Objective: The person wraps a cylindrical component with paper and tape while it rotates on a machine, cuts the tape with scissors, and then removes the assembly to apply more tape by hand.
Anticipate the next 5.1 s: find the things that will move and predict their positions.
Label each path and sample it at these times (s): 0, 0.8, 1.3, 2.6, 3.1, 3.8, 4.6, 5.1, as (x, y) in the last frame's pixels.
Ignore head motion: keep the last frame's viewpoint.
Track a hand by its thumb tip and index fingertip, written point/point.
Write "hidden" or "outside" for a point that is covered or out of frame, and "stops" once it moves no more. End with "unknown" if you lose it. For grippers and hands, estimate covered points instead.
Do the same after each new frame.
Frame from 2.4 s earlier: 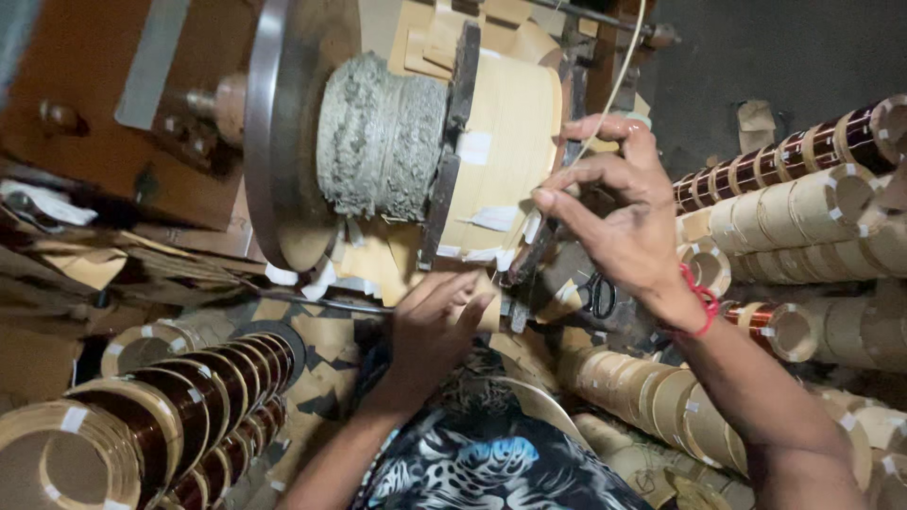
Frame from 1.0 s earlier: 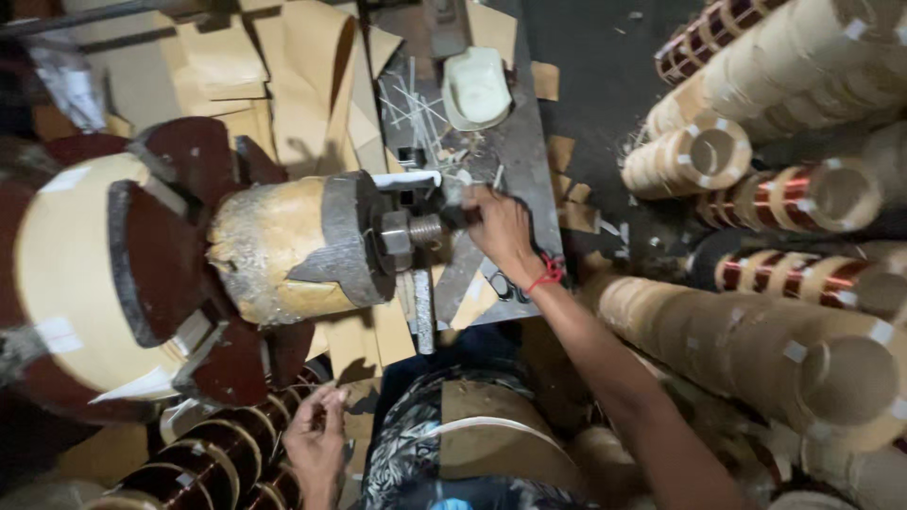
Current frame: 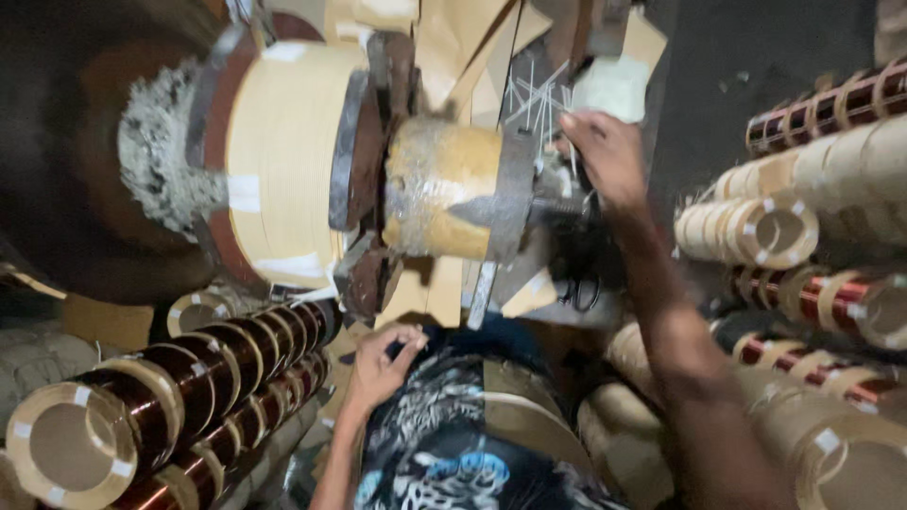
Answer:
thin paper-covered lead wire: hidden (418, 310) (408, 304) (378, 341) (380, 360) (411, 399) (401, 333) (390, 348)
short white insulating sleeve: (572, 153) (445, 397) (429, 408) (413, 409) (406, 419) (396, 433) (408, 342) (389, 302)
left hand: (417, 342)/(415, 338) (427, 395)/(428, 395) (422, 387)/(427, 387) (355, 324)/(380, 314) (387, 336)/(408, 341) (415, 406)/(469, 427) (394, 330)/(415, 332) (388, 330)/(412, 326)
right hand: (571, 131)/(563, 136) (468, 381)/(479, 373) (422, 418)/(424, 414) (403, 400)/(405, 386) (402, 376)/(410, 353) (414, 406)/(413, 397) (409, 366)/(412, 355) (385, 409)/(388, 387)

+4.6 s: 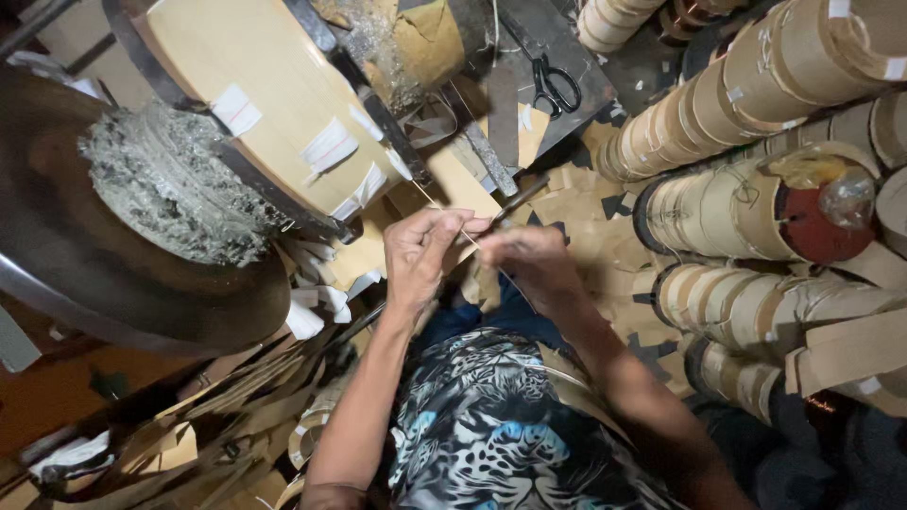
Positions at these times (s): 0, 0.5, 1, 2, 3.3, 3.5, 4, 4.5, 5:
thin paper-covered lead wire: (461, 231) (463, 254) (479, 267) (484, 263) (425, 303) (418, 294) (427, 277) (449, 277) (480, 292)
short white insulating sleeve: (472, 241) (428, 204) hidden hidden hidden hidden hidden hidden hidden
left hand: (453, 218)/(470, 217) (448, 221)/(464, 212) (463, 246)/(474, 241) (442, 204)/(445, 210) (185, 23)/outside (211, 14)/outside (230, 36)/(268, 20) (310, 135)/(322, 113) (256, 95)/(313, 87)
right hand: (490, 256)/(485, 251) (504, 312)/(490, 302) (496, 286)/(494, 286) (512, 287)/(505, 286) (445, 248)/(417, 242) (438, 254)/(417, 249) (446, 243)/(426, 234) (448, 244)/(440, 234) (450, 245)/(446, 238)

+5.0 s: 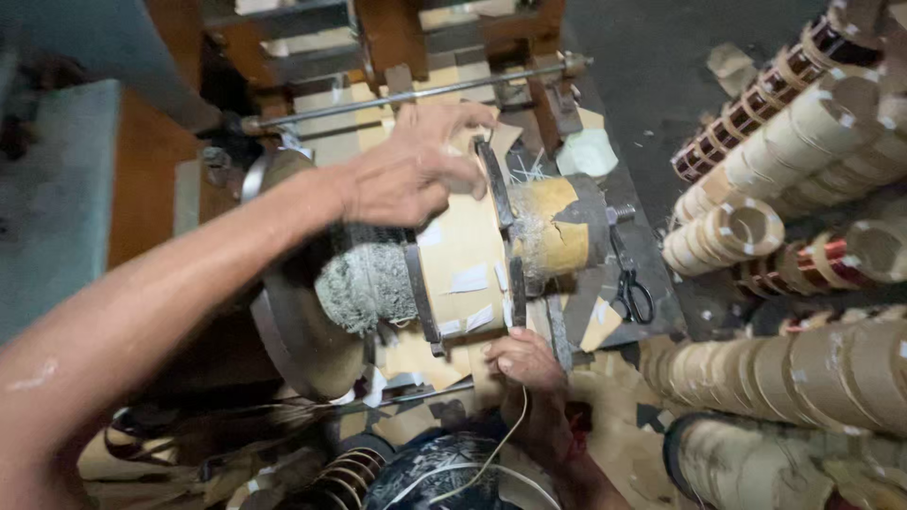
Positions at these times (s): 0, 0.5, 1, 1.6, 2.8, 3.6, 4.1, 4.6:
thin paper-covered lead wire: (516, 424) (529, 450) (522, 446) (516, 442) (407, 403) (545, 403) (519, 385) (487, 359)
white cloth tape strip: hidden hidden hidden hidden (347, 309) (425, 254) (398, 212) (344, 196)
left hand: (434, 204)/(473, 214) (432, 186)/(467, 167) (437, 214)/(478, 210) (455, 218)/(472, 215) (328, 320)/(294, 312) (404, 279)/(397, 308) (373, 247)/(392, 282) (340, 241)/(367, 261)
right hand: (509, 371)/(509, 365) (547, 397)/(557, 412) (495, 400)/(498, 400) (490, 401)/(499, 398) (484, 324)/(481, 308) (536, 349)/(522, 331) (523, 347)/(512, 328) (517, 333)/(500, 310)

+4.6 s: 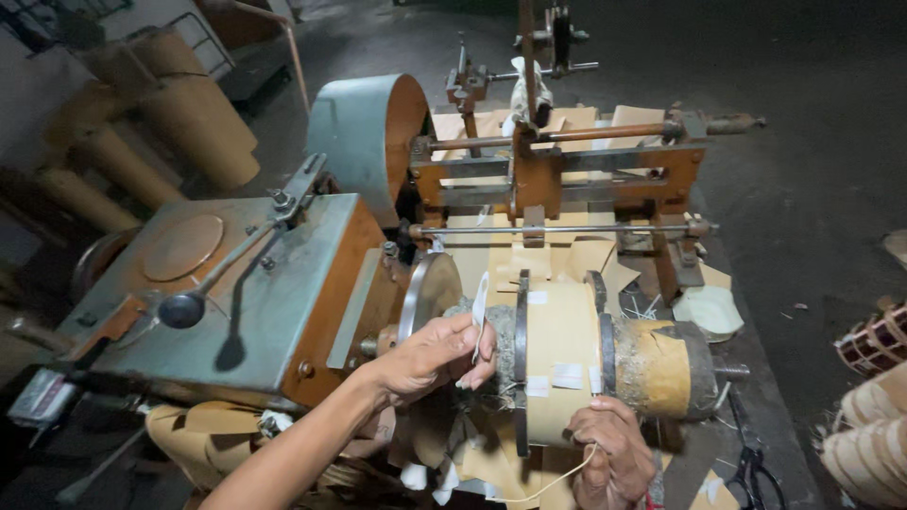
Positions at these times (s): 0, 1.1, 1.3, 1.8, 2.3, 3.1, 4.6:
thin paper-covered lead wire: (567, 475) (562, 499) (560, 488) (535, 484) (531, 494) (551, 496) outside
white cloth tape strip: (480, 305) (503, 350) (526, 337) (549, 345) (556, 343) (551, 277) (577, 300)
left hand: (472, 334)/(484, 356) (509, 356)/(470, 363) (524, 346)/(506, 333) (544, 322)/(580, 324) (543, 320)/(580, 313) (539, 273)/(547, 276) (541, 312)/(584, 291)
right hand: (599, 454)/(585, 432) (593, 451)/(583, 452) (589, 450)/(580, 451) (587, 465)/(584, 460) (590, 468)/(583, 463) (602, 457)/(591, 464) (627, 497)/(609, 486)

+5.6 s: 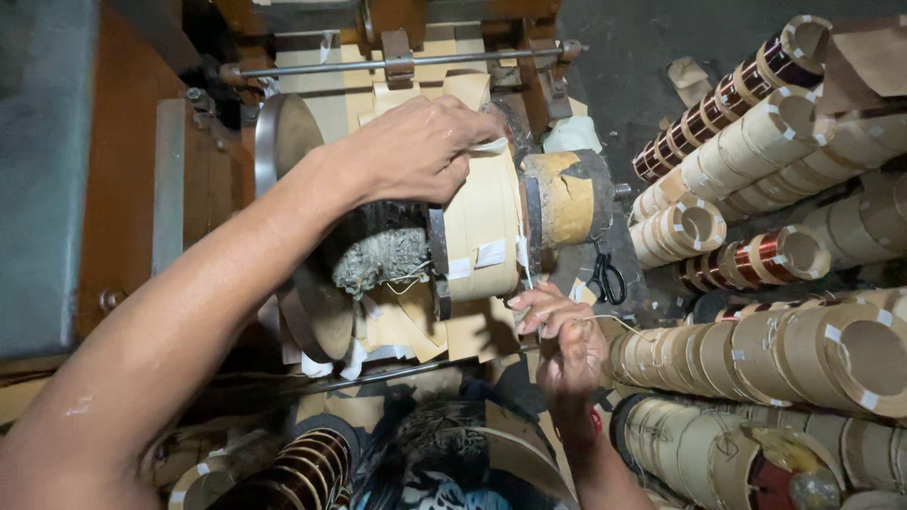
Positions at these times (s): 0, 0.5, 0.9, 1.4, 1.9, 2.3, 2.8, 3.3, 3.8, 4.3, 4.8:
thin paper-covered lead wire: (588, 319) (547, 346) (578, 366) (608, 311) (571, 354) (579, 346) (593, 344) (595, 359) (575, 351) (567, 340) (573, 335)
white cloth tape strip: (489, 146) (493, 156) (499, 154) (507, 192) (497, 202) (484, 210) (495, 250) (491, 230) (522, 203) (525, 218) (513, 186)
left hand: (449, 160)/(492, 138) (484, 163)/(498, 152) (496, 162)/(506, 148) (506, 195)/(498, 177) (489, 189)/(500, 175) (477, 205)/(480, 199) (497, 234)/(494, 229) (489, 209)/(488, 198) (510, 189)/(511, 179) (522, 201)/(504, 194) (512, 162)/(502, 159)
right hand: (579, 326)/(550, 333) (565, 329)/(540, 334) (562, 342)/(536, 342) (594, 320)/(563, 333) (583, 324)/(551, 328) (568, 348)/(536, 327) (569, 343)/(539, 331) (566, 351)/(538, 331) (548, 337)/(525, 323) (547, 321)/(525, 297) (548, 315)/(529, 298)

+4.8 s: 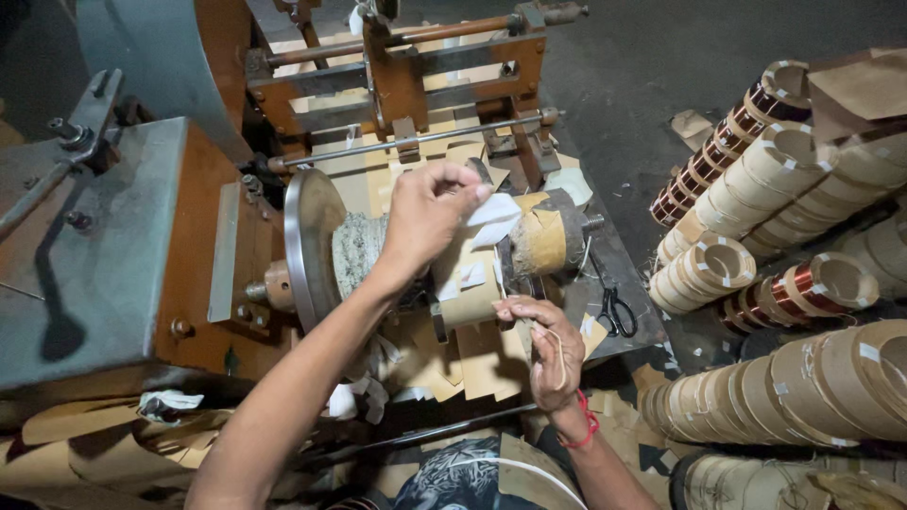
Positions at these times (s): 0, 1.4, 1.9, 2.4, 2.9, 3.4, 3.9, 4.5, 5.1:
thin paper-covered lead wire: (553, 340) (550, 343) (545, 340) (549, 340) (538, 330) (536, 316) (525, 319) (519, 324) (518, 358)
white cloth tape strip: (492, 214) (566, 197) (549, 192) (548, 196) (496, 192) (501, 184) (499, 197) (495, 208) (485, 238)
left hand: (488, 193)/(480, 191) (463, 233)/(463, 231) (472, 211)/(484, 194) (489, 217)/(498, 218) (481, 222)/(481, 217) (484, 204)/(487, 192) (486, 200)/(494, 186) (478, 215)/(485, 197) (485, 221)/(478, 217)
right hand: (536, 329)/(516, 313) (581, 207)/(583, 184) (570, 190)/(580, 180) (566, 197)/(571, 185) (515, 189)/(516, 175) (508, 200)/(516, 197) (496, 205)/(506, 195) (503, 215)/(510, 208) (497, 263)/(493, 242)

